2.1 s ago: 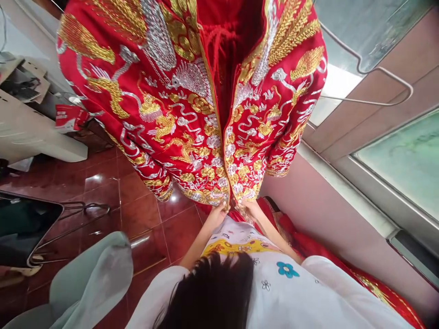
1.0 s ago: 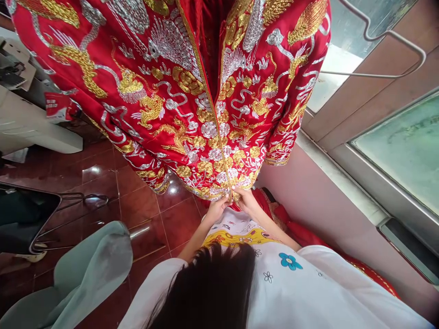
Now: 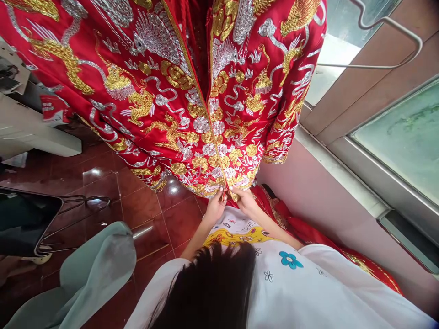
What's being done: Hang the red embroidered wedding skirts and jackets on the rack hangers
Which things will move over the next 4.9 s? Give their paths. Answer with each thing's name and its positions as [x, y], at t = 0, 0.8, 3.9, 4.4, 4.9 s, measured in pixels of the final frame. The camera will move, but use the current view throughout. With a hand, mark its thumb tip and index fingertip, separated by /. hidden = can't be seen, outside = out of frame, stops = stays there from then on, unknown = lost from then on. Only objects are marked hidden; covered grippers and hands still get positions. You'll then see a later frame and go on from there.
red embroidered jacket on its hanger: [204, 97] [204, 99] [161, 84] [180, 92] [208, 97]
right hand: [230, 189]/[233, 180] [230, 188]/[233, 185] outside outside unknown

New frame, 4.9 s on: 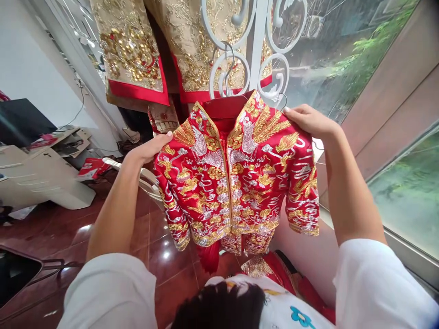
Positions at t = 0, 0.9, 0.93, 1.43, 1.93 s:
red embroidered jacket on its hanger: [230, 178] [222, 177] [222, 176] [228, 169] [240, 239]
left hand: [175, 131]/[181, 147] [170, 139]/[163, 139] [170, 139]/[163, 138] [175, 123]/[165, 131] [205, 213]/[200, 218]

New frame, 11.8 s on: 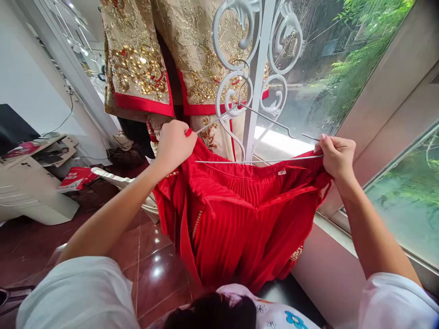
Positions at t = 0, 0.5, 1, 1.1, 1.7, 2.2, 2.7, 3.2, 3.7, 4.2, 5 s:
red pleated skirt: [240, 219] [239, 216] [251, 203] [254, 205] [242, 207] [237, 205] [231, 202] [239, 207] [238, 201] [232, 198] [230, 198]
white wire hanger: [255, 139] [242, 143] [237, 147] [234, 145] [244, 141] [236, 142] [234, 141] [235, 143] [236, 138] stops
left hand: [193, 136]/[187, 145] [264, 161]/[255, 159] [272, 163]/[264, 170] [273, 162]/[264, 169] [220, 165]/[209, 159] unknown
right hand: [319, 139]/[316, 153] [315, 133]/[311, 150] [365, 69]/[355, 94] [350, 64]/[343, 86] [259, 119]/[261, 112] [227, 111]/[230, 110] [224, 110]/[228, 105] [225, 114]/[234, 101] [281, 208]/[280, 202] [285, 206]/[285, 210] [252, 233]/[252, 236]

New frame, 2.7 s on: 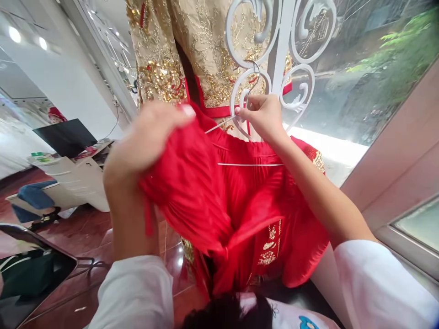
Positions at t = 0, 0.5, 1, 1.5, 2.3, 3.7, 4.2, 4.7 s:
red pleated skirt: [244, 210] [255, 212] [253, 207] [248, 202] [247, 201] [249, 197] stops
left hand: [203, 132]/[193, 148] [198, 146]/[200, 145] [194, 203]/[195, 200] [220, 216]/[216, 212] [230, 240]/[230, 249] [250, 236]/[252, 238] [256, 218]/[256, 218] [267, 240]/[267, 238]
right hand: [238, 110]/[243, 104] [240, 114]/[250, 99] [304, 218]/[303, 211] [310, 215]/[310, 220] [270, 241]/[270, 243] [253, 208]/[251, 218] [263, 210]/[262, 213] [252, 227]/[254, 232]

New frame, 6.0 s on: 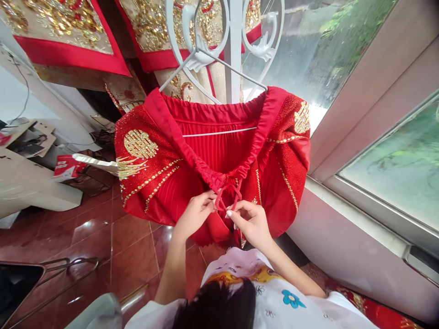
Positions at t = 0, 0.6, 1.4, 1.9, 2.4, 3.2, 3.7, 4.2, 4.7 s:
red pleated skirt: [218, 169] [219, 169] [222, 182] [229, 183] [223, 185] [224, 190] [230, 186] [230, 188] [228, 183]
left hand: [216, 204]/[222, 198] [197, 202]/[198, 206] [121, 196]/[124, 201] unknown
right hand: [227, 213]/[229, 217] [232, 205]/[228, 211] [260, 181]/[253, 179] [307, 100]/[304, 103] [265, 134]/[243, 128] [242, 135]/[237, 145] [281, 92]/[291, 107] [245, 104]/[249, 99] [222, 96]/[222, 107]

